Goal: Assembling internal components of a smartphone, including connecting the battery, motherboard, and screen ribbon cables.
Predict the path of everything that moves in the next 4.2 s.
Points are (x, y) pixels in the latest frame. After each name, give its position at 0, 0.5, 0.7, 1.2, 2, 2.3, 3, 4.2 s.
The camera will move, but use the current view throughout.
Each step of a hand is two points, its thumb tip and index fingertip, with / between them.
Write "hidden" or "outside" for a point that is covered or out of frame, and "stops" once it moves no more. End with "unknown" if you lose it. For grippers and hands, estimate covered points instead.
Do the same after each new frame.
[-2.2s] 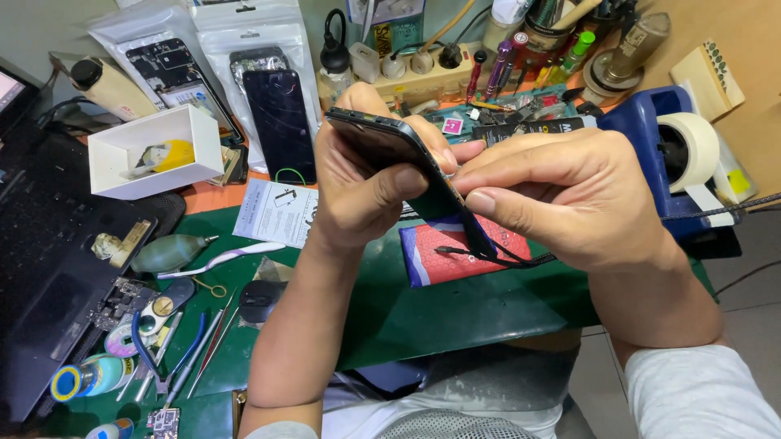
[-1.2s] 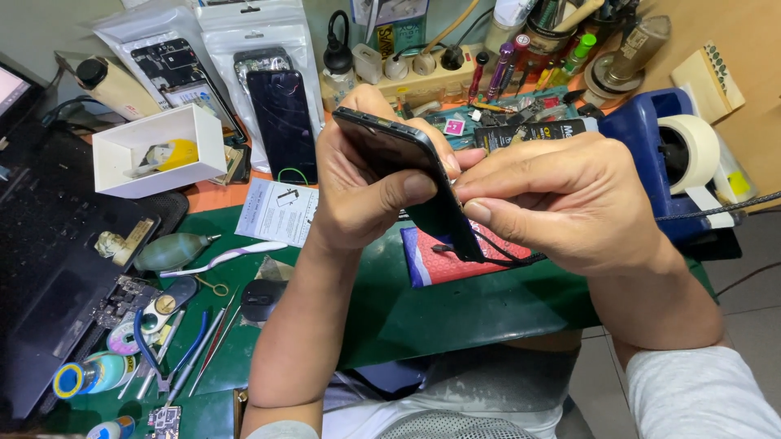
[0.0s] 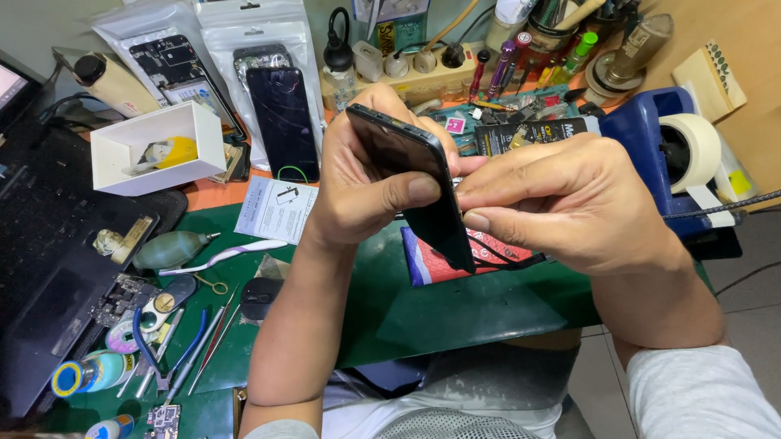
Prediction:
black smartphone with open back: (417, 180) (418, 184) (417, 185) (419, 184) (421, 189) (421, 188) (389, 154) (153, 161)
braided USB cable with blue-lit meter: (726, 207) (733, 210) (731, 211) (727, 211) (721, 210) (723, 209) (711, 197) outside
left hand: (433, 186)/(409, 142) (433, 192)/(415, 148) (433, 192)/(411, 148) (438, 195)/(410, 150) (451, 206)/(409, 159) (453, 209)/(411, 160) (378, 144)/(344, 105) (53, 184)/(19, 138)
right hand: (471, 222)/(467, 206) (470, 224)/(465, 208) (472, 225)/(465, 206) (474, 225)/(467, 208) (480, 233)/(474, 214) (479, 235)/(474, 217) (498, 204)/(473, 155) (647, 316)/(605, 285)

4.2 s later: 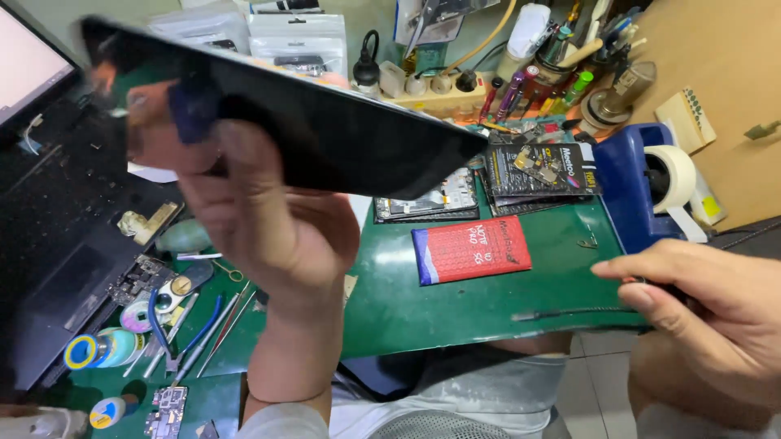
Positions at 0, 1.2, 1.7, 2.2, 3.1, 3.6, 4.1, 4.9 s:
black smartphone with open back: (293, 122) (439, 393) (493, 374) (503, 380) (478, 410) (466, 403) (463, 402) (414, 331)
braided USB cable with blue-lit meter: (747, 238) outside (643, 406) (639, 389) (587, 376) (581, 375) (559, 404) (607, 373)
left hand: (232, 128)/(203, 94) (407, 357)/(461, 307) (470, 359)/(513, 277) (492, 384)/(520, 287) (438, 383)/(511, 313) (430, 379)/(496, 307) (440, 371)/(481, 320) (358, 309)/(369, 296)
right hand: (640, 293)/(606, 269) outside outside outside (511, 393)/(507, 385) (506, 408)/(493, 381) (498, 382)/(483, 364) (500, 369)/(501, 361)

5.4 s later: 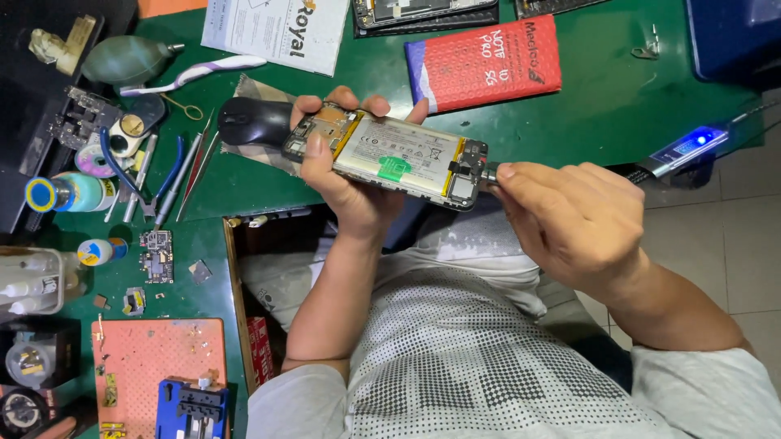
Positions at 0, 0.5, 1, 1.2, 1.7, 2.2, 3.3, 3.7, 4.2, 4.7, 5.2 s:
black smartphone with open back: (388, 155) (383, 150) (427, 107) (412, 109) (434, 107) (381, 57) (390, 67) stops
braided USB cable with blue-lit meter: (686, 149) (677, 147) (647, 90) stops
left hand: (319, 136)/(321, 109) (327, 133)/(316, 110) (375, 112)/(382, 93) (356, 120)/(365, 108) (371, 121)/(378, 112) (343, 76)/(352, 54) (351, 80)/(364, 53) (346, 83)/(359, 51) (357, 81)/(362, 54) stops
right hand: (502, 184)/(504, 179) (486, 180)/(497, 161) (495, 145)/(506, 115) (410, 201)/(408, 198) (222, 176)/(177, 142) (224, 166)/(200, 147) (234, 169)/(202, 159) (235, 169)/(200, 158) (233, 171)/(196, 142) (231, 164)/(197, 134) (221, 166)/(193, 149)

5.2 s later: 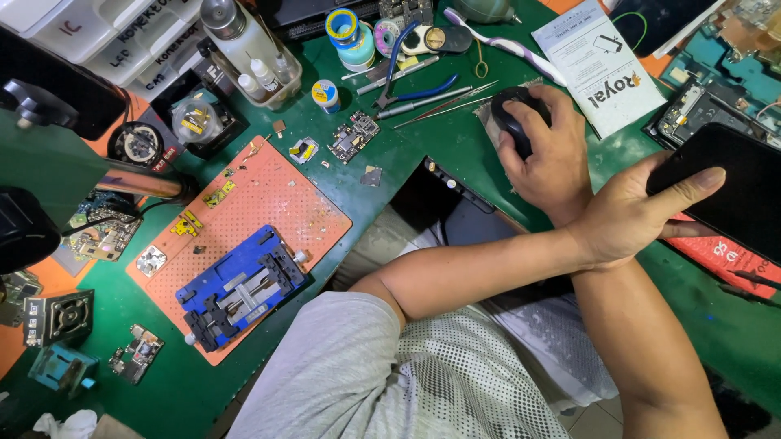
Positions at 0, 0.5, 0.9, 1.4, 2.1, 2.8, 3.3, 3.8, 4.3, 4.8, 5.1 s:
black smartphone with open back: (735, 190) (734, 188) (735, 189) (738, 190) (771, 204) outside outside stops
black computer mouse: (521, 122) (518, 119) (517, 119) (518, 119) (531, 118) (550, 115) stops
left hand: (711, 180)/(714, 162) (711, 180)/(716, 161) (711, 179)/(715, 162) (712, 179)/(716, 161) (710, 177)/(703, 162) (700, 176)/(696, 176) (698, 175)/(695, 173) (701, 174)/(698, 171) (700, 175)/(696, 171) (694, 176)/(693, 173) (694, 176)/(690, 173)
right hand: (507, 131)/(510, 104) (504, 131)/(506, 103) (503, 129)/(506, 102) (501, 131)/(506, 101) (506, 127)/(516, 97) (514, 135)/(525, 96) stops

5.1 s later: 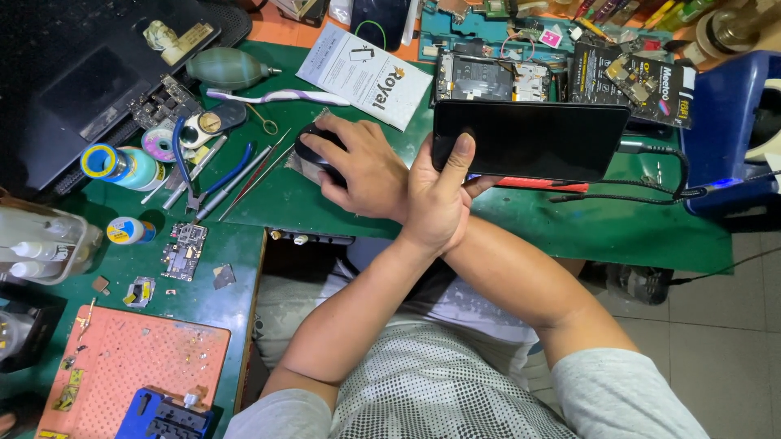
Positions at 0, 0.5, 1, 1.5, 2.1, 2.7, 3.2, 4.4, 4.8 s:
black smartphone with open back: (530, 140) (529, 141) (528, 141) (507, 139) (496, 140) (513, 141) (524, 147) (518, 256) (511, 281)
black computer mouse: (326, 149) (326, 149) (321, 162) (310, 161) (303, 163) (306, 166) (316, 153) (316, 175) (316, 175)
left hand: (461, 140)/(461, 138) (461, 139)/(461, 136) (469, 138)/(467, 132) (471, 140)/(470, 126) (469, 141)/(469, 126) (466, 140)/(466, 126) (460, 147)/(458, 141) (470, 260)/(465, 237) (446, 280)/(467, 283)
right hand: (320, 174)/(304, 138) (321, 175)/(303, 138) (317, 178)/(296, 143) (309, 176)/(288, 148) (304, 179)/(284, 154) (303, 179)/(286, 142) (310, 176)/(303, 123) (578, 268)/(591, 253) (589, 291)/(588, 283)

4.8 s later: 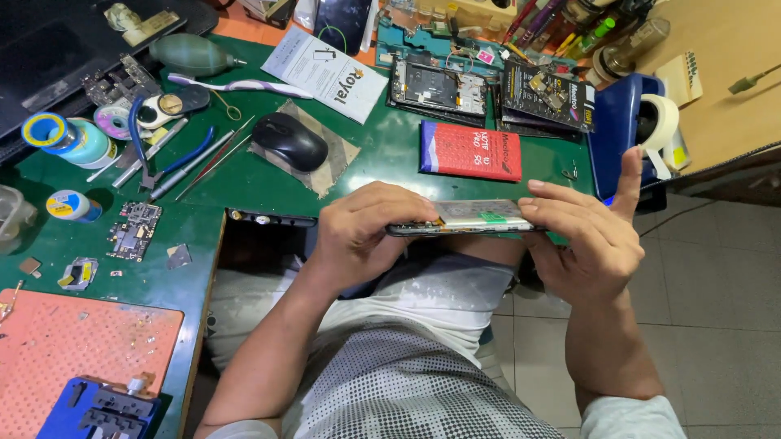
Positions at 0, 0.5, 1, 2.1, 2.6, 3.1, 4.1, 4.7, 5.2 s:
black smartphone with open back: (466, 217) (471, 235) (470, 242) (471, 244) (470, 238) (460, 216) (440, 187) (434, 190) (471, 238)
braided USB cable with blue-lit meter: (622, 201) (622, 201) (622, 201) (622, 201) (622, 201) (622, 201) (601, 197) (631, 215) (656, 204)
left hand: (412, 219)/(431, 217) (403, 241)/(417, 232) (395, 244)/(409, 241) (392, 248)/(409, 255) (400, 248)/(430, 249) (411, 224)/(424, 217) (404, 175)/(399, 171) (399, 177)/(395, 173) (418, 226)/(414, 211)
right hand: (527, 222)/(526, 218) (539, 258)/(531, 254) (542, 249)/(538, 256) (542, 255)/(538, 262) (542, 252)/(535, 248) (521, 215)/(518, 215) (501, 203)/(504, 198) (543, 234)/(556, 234) (492, 288)/(519, 229)

